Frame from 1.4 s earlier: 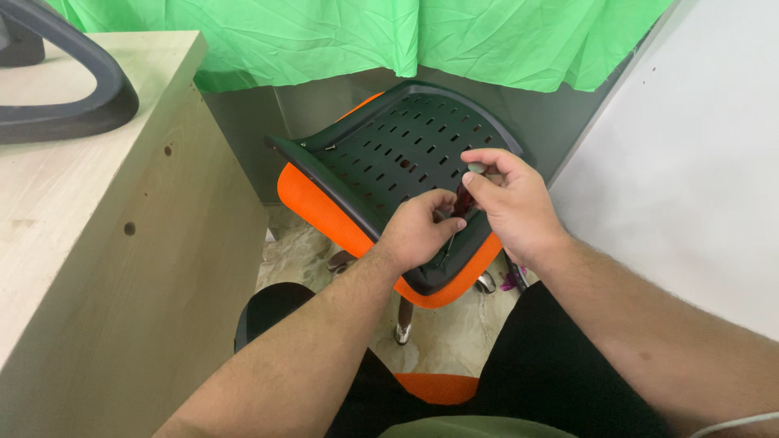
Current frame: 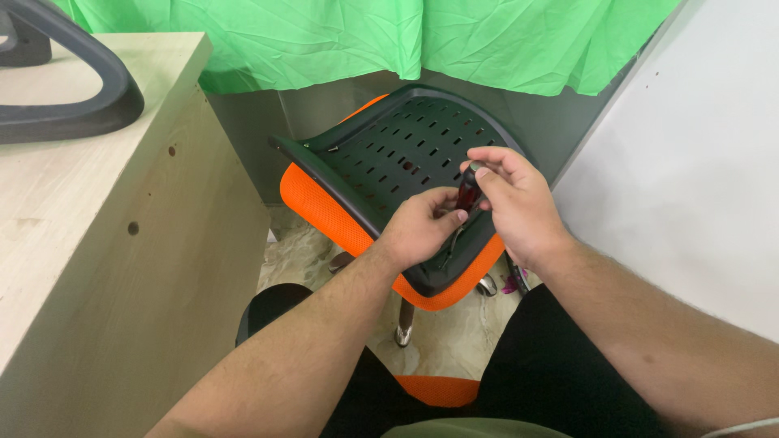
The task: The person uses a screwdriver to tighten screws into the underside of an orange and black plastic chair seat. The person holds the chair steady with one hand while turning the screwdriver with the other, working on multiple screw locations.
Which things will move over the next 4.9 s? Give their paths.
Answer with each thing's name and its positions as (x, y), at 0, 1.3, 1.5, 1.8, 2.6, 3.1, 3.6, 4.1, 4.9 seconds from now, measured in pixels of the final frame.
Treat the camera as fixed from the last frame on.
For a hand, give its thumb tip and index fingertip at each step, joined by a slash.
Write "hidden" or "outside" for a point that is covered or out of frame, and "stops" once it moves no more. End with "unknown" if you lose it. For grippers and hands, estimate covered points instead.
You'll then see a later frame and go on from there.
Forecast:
red and black screwdriver: (466, 198) (432, 200) (431, 200) (426, 193) (422, 189) (393, 179) (405, 190) (483, 195) (360, 176)
orange and black chair seat: (407, 179) (407, 179) (407, 179) (407, 179) (407, 179) (407, 179) (416, 178) (424, 178) (427, 186)
left hand: (465, 215)/(465, 199) (440, 217)/(429, 205) (439, 218)/(425, 209) (438, 209)/(429, 201) (435, 207)/(425, 197) (410, 188)/(399, 176) (422, 203)/(408, 201) (498, 215)/(487, 204) (378, 180)/(367, 173)
right hand: (482, 170)/(470, 156) (450, 259)/(446, 256) (452, 257)/(462, 254) (454, 259)/(452, 252) (455, 246)/(453, 242) (444, 231)/(445, 230) (445, 225)/(449, 224) (499, 219)/(497, 219) (410, 217)/(397, 188)

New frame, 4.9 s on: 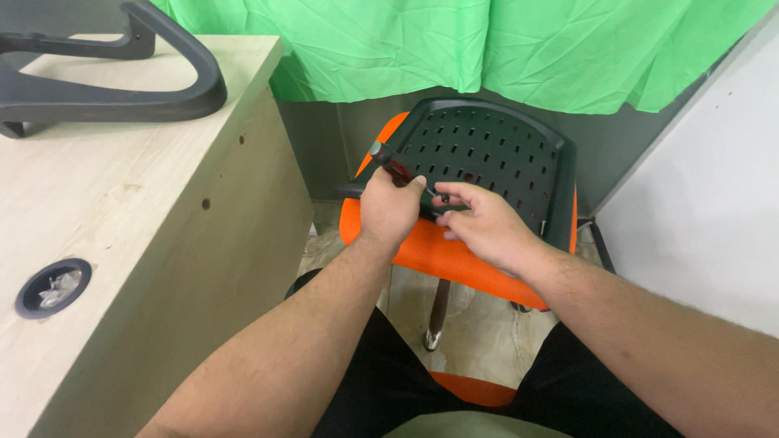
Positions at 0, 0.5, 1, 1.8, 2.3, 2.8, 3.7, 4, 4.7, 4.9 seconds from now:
red and black screwdriver: (403, 174) (411, 182) (472, 197) (506, 206) (519, 201) (511, 225) (520, 230) (518, 232) (527, 226) (532, 225)
orange and black chair seat: (469, 187) (465, 187) (479, 188) (494, 187) (489, 188) stops
left hand: (421, 179)/(410, 172) (429, 189)/(415, 187) (488, 214)/(477, 204) (524, 218)/(514, 198) (536, 213)/(521, 196) (486, 221)/(491, 216) (486, 270)/(479, 268) (486, 265)/(477, 266) (449, 265)/(454, 255) (461, 269)/(467, 265)
right hand: (449, 217)/(438, 189) (455, 220)/(442, 196) (513, 217)/(511, 207) (569, 213)/(581, 193) (527, 227)/(517, 194) (495, 234)/(492, 220) (505, 233)/(505, 217) (507, 238)/(506, 221) (522, 233)/(512, 212) (529, 234)/(520, 211)

